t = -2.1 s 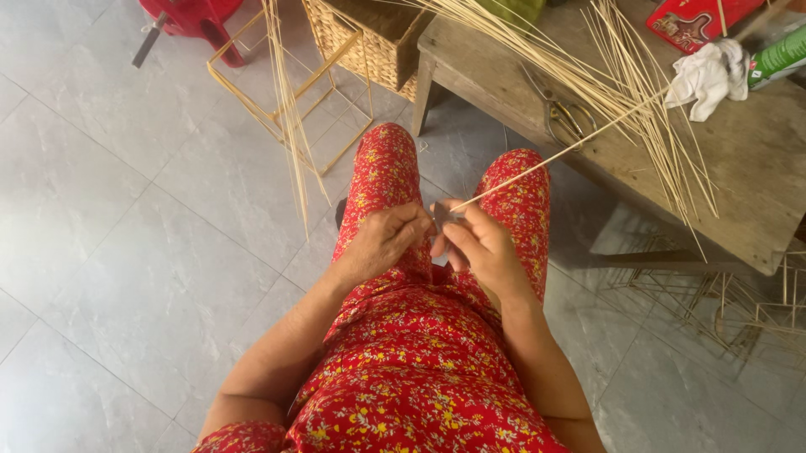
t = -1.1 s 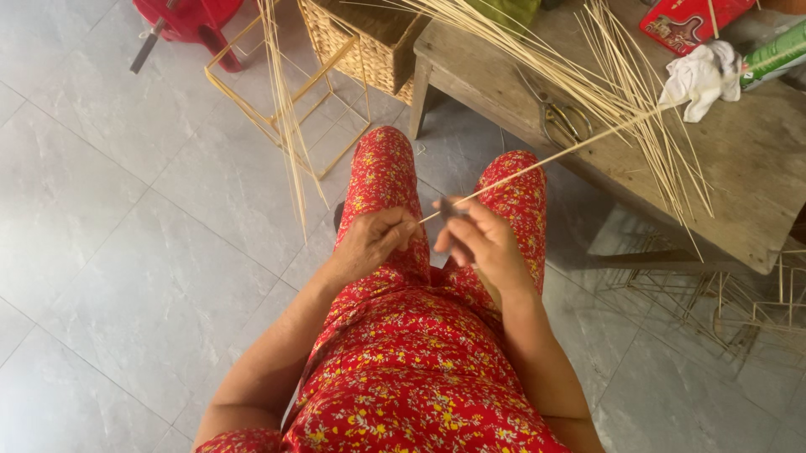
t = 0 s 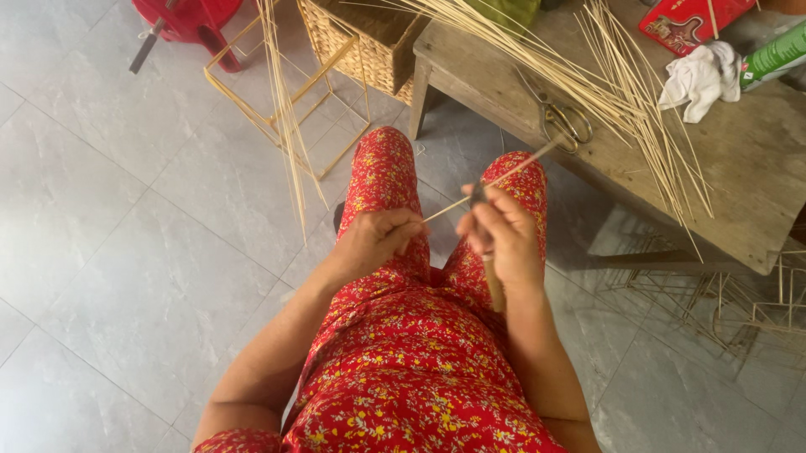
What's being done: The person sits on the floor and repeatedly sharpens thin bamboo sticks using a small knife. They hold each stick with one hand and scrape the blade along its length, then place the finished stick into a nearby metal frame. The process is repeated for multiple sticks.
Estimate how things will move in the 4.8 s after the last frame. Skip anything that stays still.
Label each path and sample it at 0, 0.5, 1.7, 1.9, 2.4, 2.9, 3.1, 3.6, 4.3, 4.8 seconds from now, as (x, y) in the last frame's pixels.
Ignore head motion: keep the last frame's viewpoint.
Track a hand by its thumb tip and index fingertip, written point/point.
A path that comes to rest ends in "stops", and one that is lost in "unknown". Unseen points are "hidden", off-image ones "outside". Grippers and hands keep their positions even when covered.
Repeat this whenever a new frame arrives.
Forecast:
small knife with wooden handle: (486, 248) (531, 239) (485, 259) (468, 250) (550, 235) (474, 253) (507, 243) (507, 241) (476, 248) (490, 242)
thin bamboo stick: (435, 215) (433, 216) (419, 209) (439, 215) (388, 236) (407, 229) (467, 199) (503, 188) (580, 155) (579, 157)
left hand: (416, 228)/(422, 230) (387, 235)/(396, 227) (405, 219)/(418, 224) (415, 227)/(426, 236) (379, 238)/(386, 247) (416, 226)/(425, 233) (404, 225)/(414, 230) (398, 229)/(404, 233) (424, 223)/(432, 227) (413, 227)/(419, 232)
right hand: (483, 203)/(469, 189) (538, 192)/(534, 170) (475, 221)/(477, 176) (454, 221)/(441, 199) (565, 192)/(564, 175) (466, 222)/(455, 199) (499, 203)/(490, 181) (505, 200)/(497, 186) (466, 213)/(454, 194) (482, 204)/(474, 193)

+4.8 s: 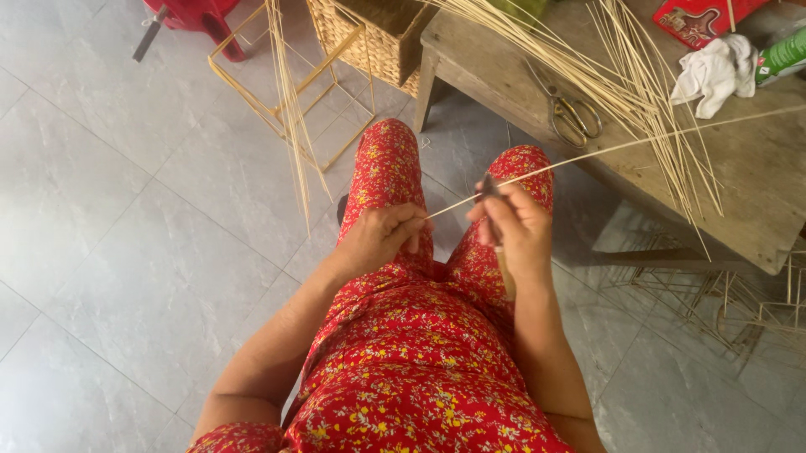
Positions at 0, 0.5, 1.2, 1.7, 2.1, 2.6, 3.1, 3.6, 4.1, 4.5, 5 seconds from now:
small knife with wooden handle: (497, 239) (489, 245) (510, 236) (476, 246) (472, 245) (522, 238) (466, 245) (510, 238) (469, 245) (475, 241) (482, 239)
thin bamboo stick: (592, 155) (537, 160) (567, 163) (485, 190) (472, 193) (447, 192) (485, 181) (595, 146) (529, 166) (552, 153) (558, 151)
left hand: (420, 222)/(426, 227) (424, 217)/(432, 222) (416, 221)/(423, 225) (430, 216)/(439, 213) (431, 218)/(435, 217) (413, 216)/(418, 211) (431, 213)/(431, 209) (420, 225)/(423, 221) (424, 218)/(424, 216) stops
right hand: (491, 200)/(483, 188) (484, 210)/(481, 183) (506, 195)/(498, 185) (470, 213)/(461, 196) (463, 212)/(454, 204) (515, 198)/(513, 170) (451, 216)/(442, 198) (505, 195)/(495, 181) (454, 215)/(443, 195) (463, 208)/(452, 196) (471, 202)/(461, 195)

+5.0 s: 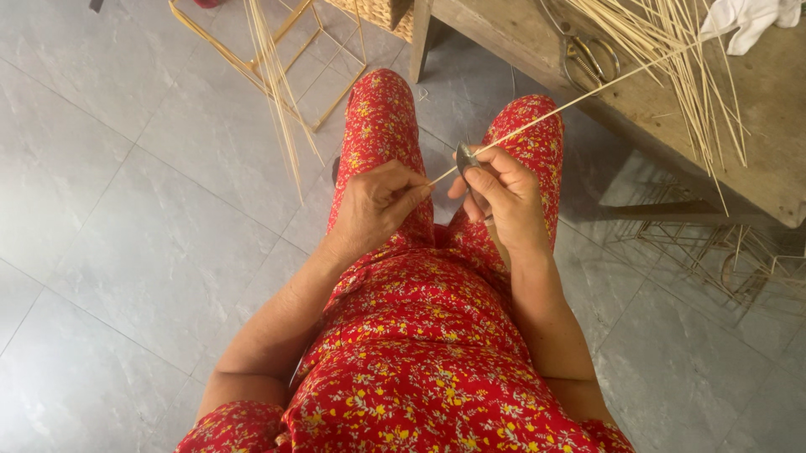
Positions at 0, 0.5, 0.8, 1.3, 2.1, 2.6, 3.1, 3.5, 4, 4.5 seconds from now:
small knife with wooden handle: (484, 208) (499, 203) (486, 209) (552, 193) (540, 194) (528, 187) (494, 186) (486, 173) (482, 166) (464, 163)
thin bamboo stick: (567, 106) (527, 117) (518, 101) (531, 121) (515, 121) (293, 48) (262, 57) (263, 68) hidden hidden
left hand: (424, 190)/(425, 186) (430, 179)/(439, 174) (432, 165)/(440, 162) (418, 176)/(430, 177) (410, 182)/(425, 187) (309, 142)/(319, 136) (295, 149)/(301, 147) (301, 163)/(303, 159) (290, 147)/(287, 136) outside
right hand: (470, 168)/(460, 161) (490, 161)/(489, 125) (473, 179)/(498, 115) (566, 144)/(582, 110) (548, 148)/(566, 110) (539, 140)/(539, 113) (489, 138)/(483, 124) (481, 128)/(473, 114) (477, 121)/(473, 114) (463, 125)/(453, 128)

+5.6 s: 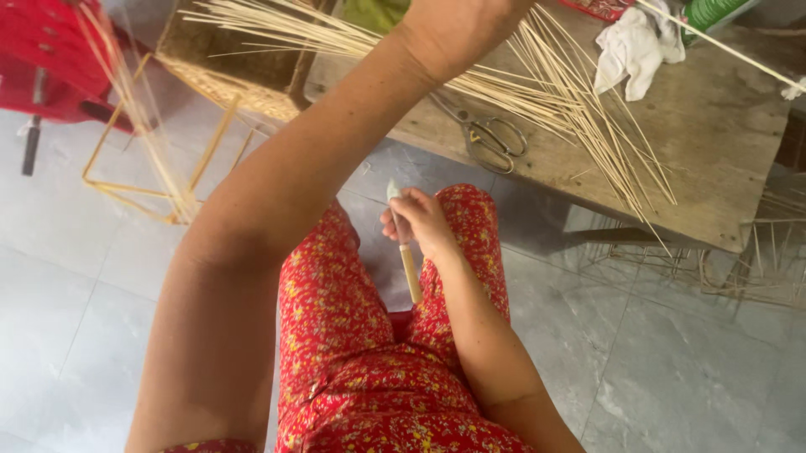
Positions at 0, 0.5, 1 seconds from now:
small knife with wooden handle: (403, 242) (431, 255) (404, 338)
thin bamboo stick: hidden (496, 141) (462, 209)
right hand: (394, 201)/(390, 204) (419, 212)/(414, 182) (378, 301)/(362, 278)

